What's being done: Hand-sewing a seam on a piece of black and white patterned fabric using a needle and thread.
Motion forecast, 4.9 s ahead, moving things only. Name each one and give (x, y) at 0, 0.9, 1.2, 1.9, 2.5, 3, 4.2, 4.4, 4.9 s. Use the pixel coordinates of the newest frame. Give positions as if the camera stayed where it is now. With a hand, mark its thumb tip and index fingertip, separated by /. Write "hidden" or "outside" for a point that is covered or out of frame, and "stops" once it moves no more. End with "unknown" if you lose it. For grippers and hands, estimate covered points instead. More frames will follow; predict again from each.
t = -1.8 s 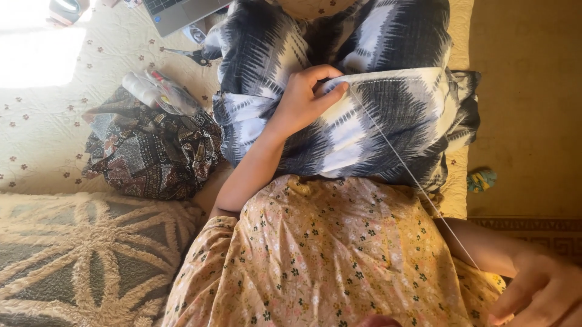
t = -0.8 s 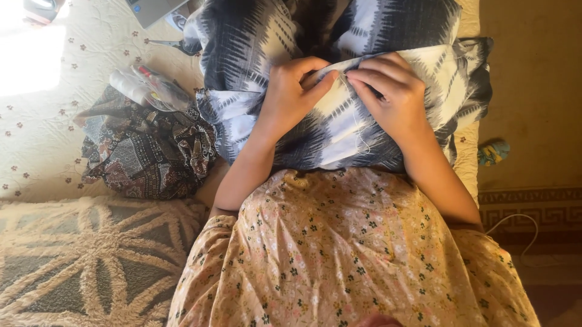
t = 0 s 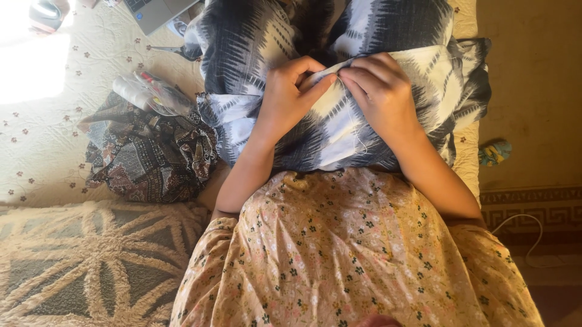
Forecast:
sewing needle with white thread: (337, 73) (341, 75) (342, 79) (342, 84) (346, 82) (336, 82) (525, 274) (475, 60) (439, 41)
left hand: (332, 80)/(325, 79) (333, 80)/(329, 78) (333, 84)/(332, 83) (335, 87)/(338, 85) (334, 82)/(337, 85) (338, 81)/(338, 85) (330, 80)/(328, 76) (332, 86)/(333, 81) (317, 83)/(313, 75)
right hand: (343, 75)/(343, 70) (345, 74)/(344, 72) (345, 77)/(345, 74) (341, 84)/(346, 77) (346, 73)/(349, 80) (334, 83)/(331, 88) (546, 245)/(527, 254) (479, 70)/(490, 66) (440, 43)/(443, 40)

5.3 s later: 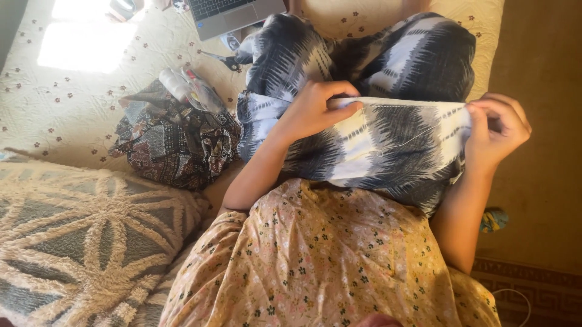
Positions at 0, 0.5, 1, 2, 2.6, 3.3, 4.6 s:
black and white patterned fabric: (368, 141) (372, 137) (354, 136) (350, 138) (352, 136) (359, 134) (357, 135)
sewing needle with white thread: (469, 104) (508, 90) (465, 221) (385, 104) (387, 102) (376, 100) (374, 95)
left hand: (356, 106)/(354, 99) (366, 104)/(365, 97) (360, 97)/(359, 91) (361, 100)/(360, 94) (362, 99)/(359, 89) stops
right hand: (465, 103)/(474, 103) (511, 88)/(515, 88) (498, 222)/(490, 221) (385, 109)/(388, 103) (388, 104)/(390, 99) (379, 103)/(379, 98) (377, 98)/(378, 92)

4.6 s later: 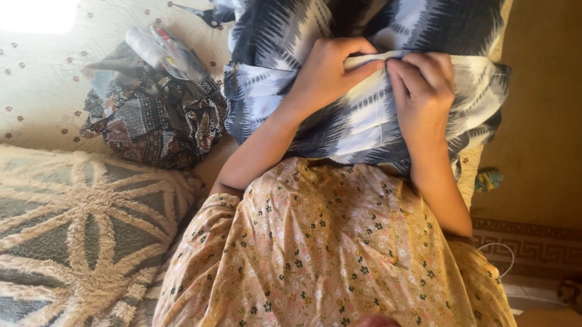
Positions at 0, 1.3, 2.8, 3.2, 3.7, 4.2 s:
sewing needle with white thread: (387, 61) (390, 74) (380, 71) (413, 96) (486, 235) (463, 325)
left hand: (378, 67)/(374, 56) (379, 74)/(381, 65) (376, 76)/(377, 69) (377, 72)/(375, 65) stops
right hand: (390, 65)/(392, 58) (392, 70)/(394, 67) (374, 75)/(377, 77) (425, 96)/(430, 96) (555, 244)/(540, 251) outside

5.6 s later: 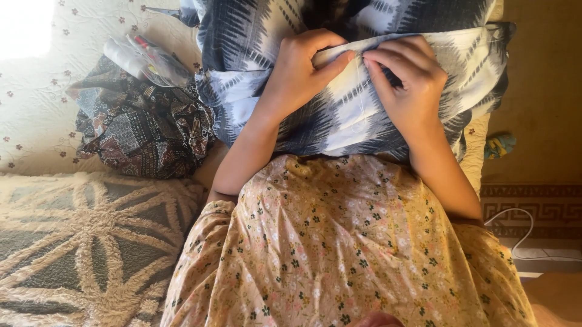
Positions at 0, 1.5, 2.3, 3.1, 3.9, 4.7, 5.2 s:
sewing needle with white thread: (361, 55) (360, 56) (361, 65) (370, 58) (357, 60) (442, 177) (441, 300)
left hand: (350, 57)/(344, 49) (353, 58)/(345, 52) (351, 66)/(355, 63) (350, 63)/(355, 60) (352, 64)/(356, 58) (349, 60)/(346, 58) (347, 61)/(345, 58)
right hand: (366, 60)/(366, 51) (363, 53)/(364, 49) (363, 57)/(365, 56) (377, 54)/(376, 51) (353, 62)/(357, 65) (494, 186)/(506, 171) outside

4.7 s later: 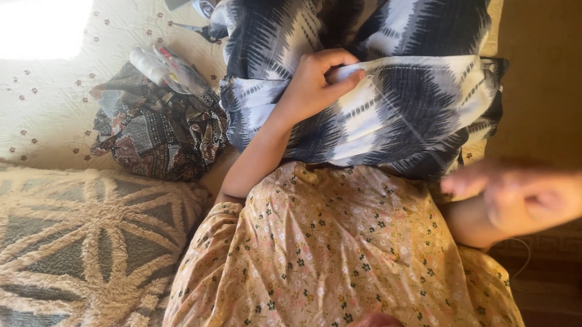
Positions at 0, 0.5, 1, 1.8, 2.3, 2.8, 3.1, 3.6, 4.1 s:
sewing needle with white thread: (445, 186) (441, 301) (436, 174) (365, 76) stops
right hand: (493, 197)/(503, 182) outside (456, 184)/(462, 178) (367, 80)/(370, 74) (367, 78)/(370, 72) (366, 77)/(368, 70) (365, 74)/(367, 68) (364, 68)/(364, 68) (365, 76)/(368, 71)

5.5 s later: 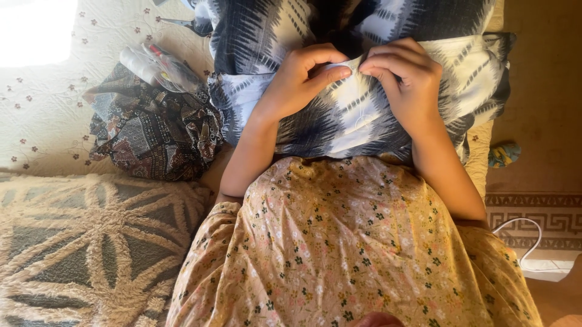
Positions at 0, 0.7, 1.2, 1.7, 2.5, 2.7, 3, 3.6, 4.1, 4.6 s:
black and white patterned fabric: (356, 104) (359, 104) (357, 102) (356, 104) (352, 102) (354, 105) (355, 105) (349, 104) (348, 97) (345, 96)
sewing needle with white thread: (357, 69) (354, 74) (374, 84) (415, 226) (457, 35) (452, 36) (430, 59) (451, 37) (369, 69) (354, 56)
left hand: (348, 73)/(349, 69) (351, 73)/(352, 68) (348, 69)/(347, 65) (342, 69)/(342, 64) (338, 72)/(339, 69) (334, 70)/(332, 65) (332, 72)/(332, 64) (340, 69)/(341, 62) (338, 55)/(337, 47) (340, 54)/(338, 46)
right hand: (362, 64)/(362, 63) (351, 75)/(357, 65) (391, 76)/(398, 77) (446, 222)/(454, 226) (455, 36)/(458, 38) (453, 29)/(457, 33) (422, 53)/(432, 58) (453, 28)/(454, 31) (369, 74)/(374, 64) (360, 59)/(356, 52)

